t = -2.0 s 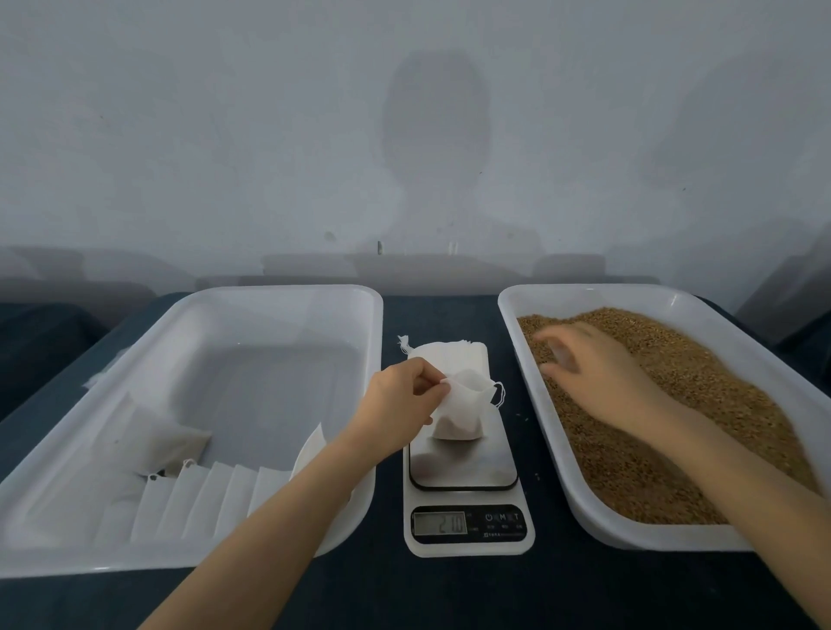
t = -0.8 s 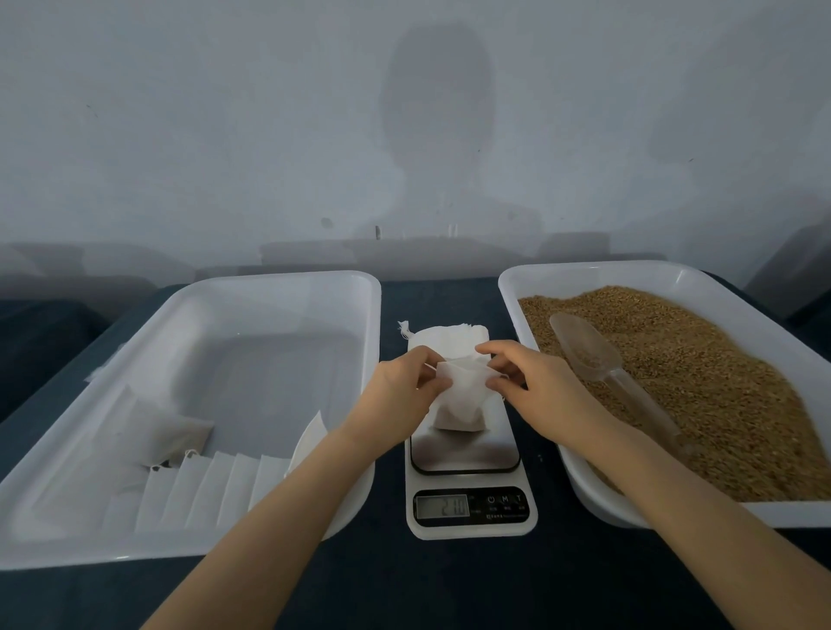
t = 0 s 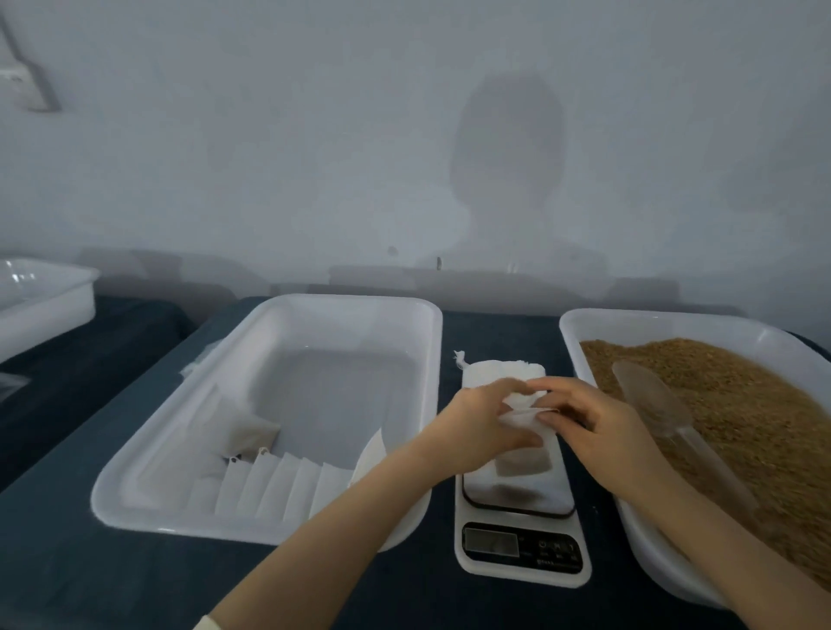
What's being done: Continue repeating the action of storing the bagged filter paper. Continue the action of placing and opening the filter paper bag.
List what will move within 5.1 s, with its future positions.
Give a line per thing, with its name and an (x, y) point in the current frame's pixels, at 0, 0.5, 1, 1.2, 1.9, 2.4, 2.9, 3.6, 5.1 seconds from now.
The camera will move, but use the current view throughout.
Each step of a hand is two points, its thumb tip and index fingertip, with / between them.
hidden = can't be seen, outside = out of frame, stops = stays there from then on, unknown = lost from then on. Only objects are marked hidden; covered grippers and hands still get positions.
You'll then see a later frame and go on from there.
white filter paper bag: (522, 435) (326, 371) (260, 427) stops
white filter paper bag: hidden hidden hidden hidden hidden (488, 322) (510, 366) (521, 400) (534, 414)
left hand: (540, 437)/(534, 404) (316, 354)/(305, 369) (256, 413)/(241, 408) (264, 381)/(240, 372) (490, 388)/(496, 384) (476, 335)/(474, 319) (497, 373)/(510, 366) (499, 374)/(478, 349) (542, 414)/(538, 441)
right hand: (540, 415)/(530, 381) (567, 395)/(551, 372) (570, 394)/(552, 371) (584, 385)/(565, 364) (615, 381)/(595, 361) (614, 382)/(593, 363) (549, 389)/(545, 367) (557, 399)/(549, 412) (536, 417)/(552, 446)

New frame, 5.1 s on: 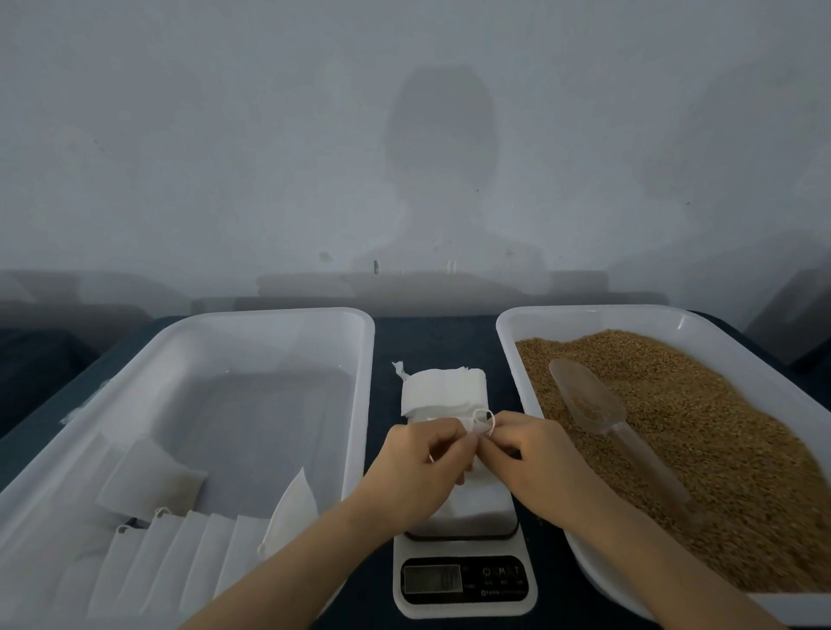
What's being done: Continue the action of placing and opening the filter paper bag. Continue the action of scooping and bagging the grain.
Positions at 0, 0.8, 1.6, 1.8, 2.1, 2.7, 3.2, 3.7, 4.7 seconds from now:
white filter paper bag: (465, 435) (463, 428) (466, 447) (464, 448) (468, 455) (466, 456) (464, 454) (464, 451) (463, 466)
clear plastic scoop: (610, 421) (610, 421) (610, 421) (610, 421) (607, 419) (591, 363) (579, 378) (598, 391) (561, 432)
left hand: (474, 433)/(470, 466) (491, 485)/(467, 370) (495, 470)/(476, 413) (493, 470)/(474, 418) (498, 480)/(483, 414) (497, 479)/(483, 415) (496, 476)/(484, 413) (494, 473)/(481, 414) (495, 490)/(480, 419)
right hand: (468, 436)/(485, 470) (472, 437)/(458, 441) (468, 433)/(456, 432) (550, 403)/(545, 387) (597, 441)/(620, 446) (616, 377)/(623, 353) (585, 384)/(585, 382) (630, 415)/(609, 383) (587, 424)/(573, 416)

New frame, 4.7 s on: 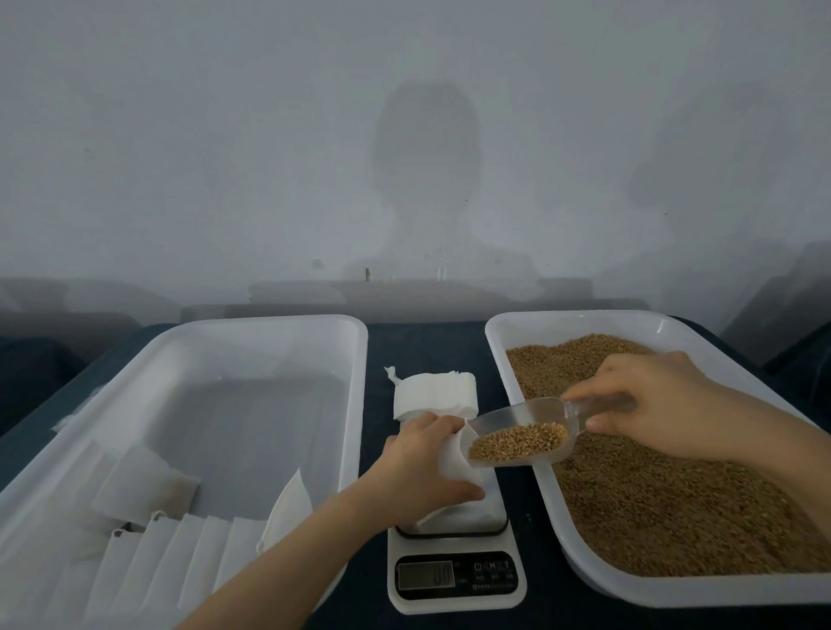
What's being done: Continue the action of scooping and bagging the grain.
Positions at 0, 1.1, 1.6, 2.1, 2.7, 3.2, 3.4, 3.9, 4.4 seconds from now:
white filter paper bag: (454, 465) (454, 482) (459, 462) stops
clear plastic scoop: (545, 427) (538, 420) (510, 392) (496, 399) (619, 361) (591, 409) (587, 409) (595, 410) (554, 406)
left hand: (485, 488)/(470, 420) (503, 483)/(490, 432) (496, 462)/(476, 414) (481, 466)/(460, 421) (477, 459)/(462, 428) (479, 460)/(466, 428) (479, 459)/(466, 427) (478, 460)/(461, 419) (478, 461)/(467, 425)
right hand: (571, 422)/(557, 413) (561, 382)/(538, 388) (530, 351)/(515, 361) (532, 363)/(504, 366) (647, 359)/(633, 336) (614, 410)/(593, 392) (611, 412)/(596, 410) (618, 426)/(612, 396) (597, 411)/(573, 376)

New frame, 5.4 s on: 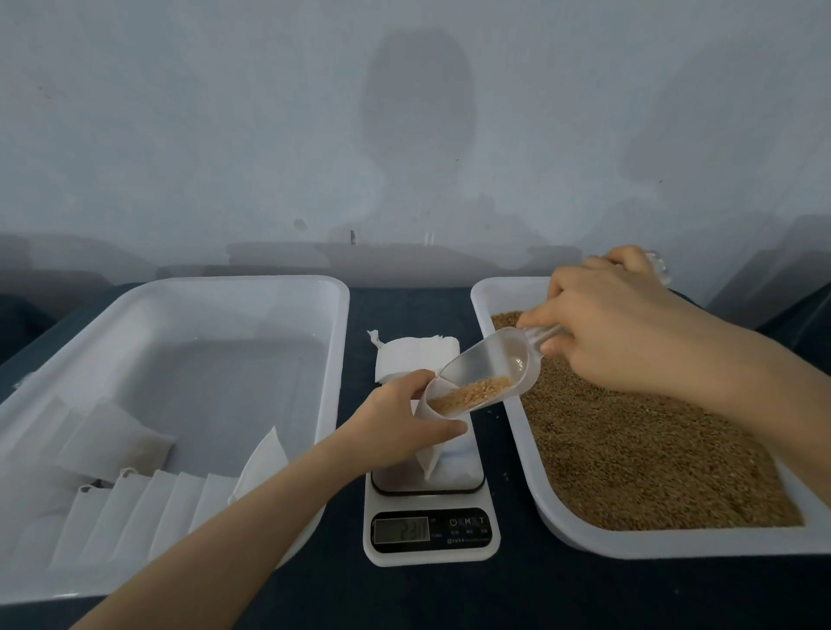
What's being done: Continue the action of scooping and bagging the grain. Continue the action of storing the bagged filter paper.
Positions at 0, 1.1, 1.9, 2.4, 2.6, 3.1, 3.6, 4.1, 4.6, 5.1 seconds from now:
white filter paper bag: (435, 426) (433, 422) (431, 422) (437, 420) (442, 410) (434, 404) (430, 416) stops
clear plastic scoop: (506, 364) (569, 347) (535, 352) stops
left hand: (466, 420)/(453, 388) (462, 412)/(445, 389) (461, 409)/(445, 393) (402, 414)/(431, 372) (428, 407)/(433, 377) (403, 380)/(399, 388) (414, 415)/(414, 388) (415, 417)/(416, 386) (418, 423)/(417, 388) (427, 400)/(420, 416)
right hand: (532, 328)/(508, 321) (571, 358)/(588, 375) (449, 370)/(445, 362) (443, 394)/(440, 396) (448, 389)/(437, 386) (461, 375)/(448, 357) (460, 391)/(445, 362) (461, 391)/(445, 365) (460, 390)/(444, 364) (444, 398)/(439, 373)

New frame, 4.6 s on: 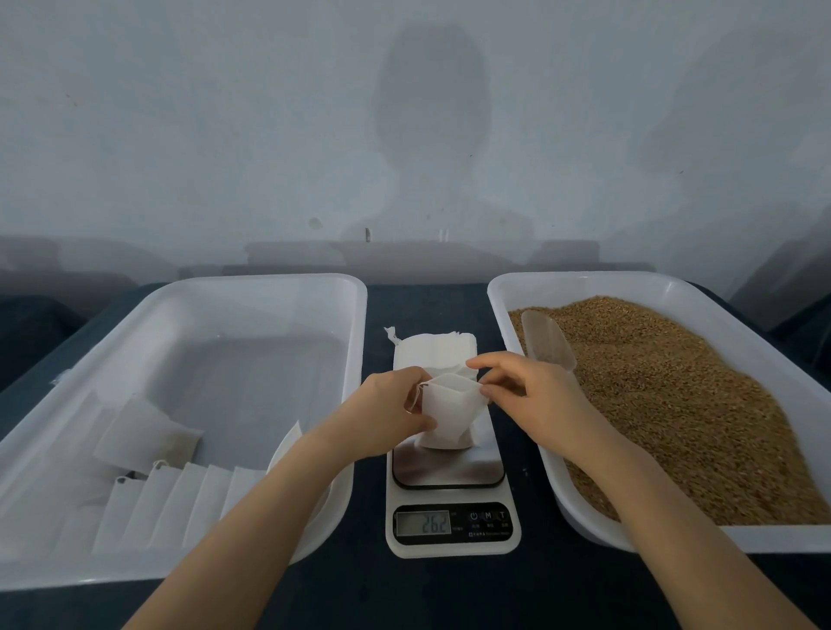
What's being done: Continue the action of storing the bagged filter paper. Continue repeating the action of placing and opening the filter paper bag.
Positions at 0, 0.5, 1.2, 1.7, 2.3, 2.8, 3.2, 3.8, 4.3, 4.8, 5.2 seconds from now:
white filter paper bag: (451, 410) (447, 412) (404, 380) (177, 430) (159, 435) stops
white filter paper bag: hidden hidden hidden hidden hidden hidden (435, 322) (436, 386) (453, 386) (470, 400) (471, 407)
left hand: (438, 419)/(435, 384) (446, 395)/(439, 411) (399, 362)/(366, 386) (170, 430)/(155, 442) (345, 318)/(344, 320) (402, 369)/(414, 362) (404, 337)/(411, 336) (424, 376)/(432, 378) (444, 358)/(439, 364) (460, 377)/(474, 392) (460, 380)/(477, 393)
right hand: (479, 386)/(463, 360) (464, 393)/(458, 369) (479, 370)/(472, 369) (484, 368)/(469, 359) (513, 353)/(497, 345) (506, 360)/(489, 351) (506, 361)/(489, 351) (455, 397)/(450, 392) (470, 374)/(469, 377) (458, 396)/(457, 391) (459, 393)/(459, 389)

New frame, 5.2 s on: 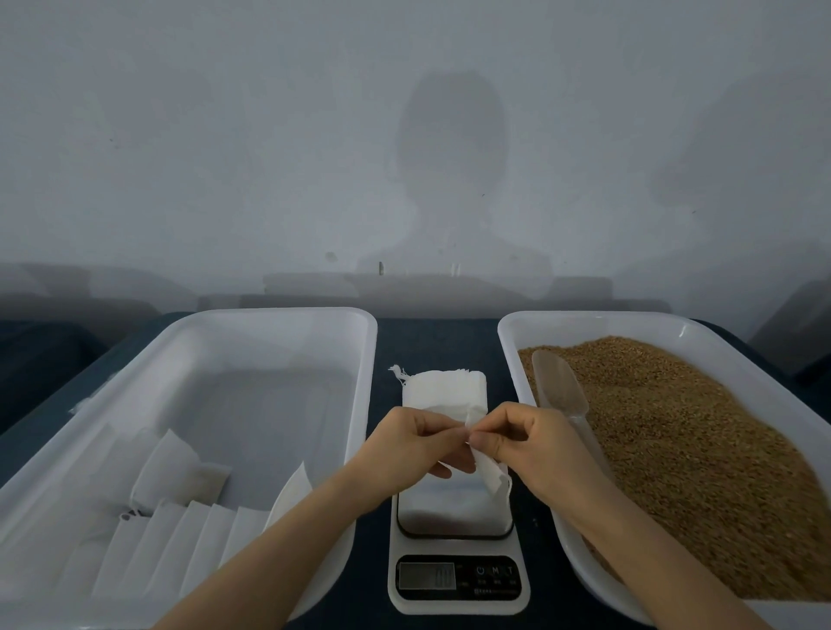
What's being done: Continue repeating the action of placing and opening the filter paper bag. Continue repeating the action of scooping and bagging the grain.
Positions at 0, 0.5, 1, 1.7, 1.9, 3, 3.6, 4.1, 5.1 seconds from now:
white filter paper bag: (478, 455) (478, 458) (471, 447) (463, 427) (467, 426) (473, 442) (462, 435) (467, 442) (469, 445)
clear plastic scoop: (567, 401) (567, 401) (567, 401) (567, 401) (567, 401) (567, 401) (567, 401) (567, 404) (629, 418)
left hand: (468, 425)/(484, 440) (460, 430)/(470, 444) (468, 427)/(459, 436) (437, 408)/(440, 391) (437, 404)/(438, 403) (500, 467)/(486, 410) (496, 447)/(474, 401) (492, 450)/(472, 409) (493, 457)/(474, 405)
right hand: (466, 439)/(466, 435) (462, 438)/(466, 434) (478, 432)/(460, 428) (489, 426)/(469, 417) (487, 413)/(484, 439) (482, 432)/(481, 456) (469, 433)/(465, 434) (565, 417)/(579, 414) (645, 401)/(655, 416)

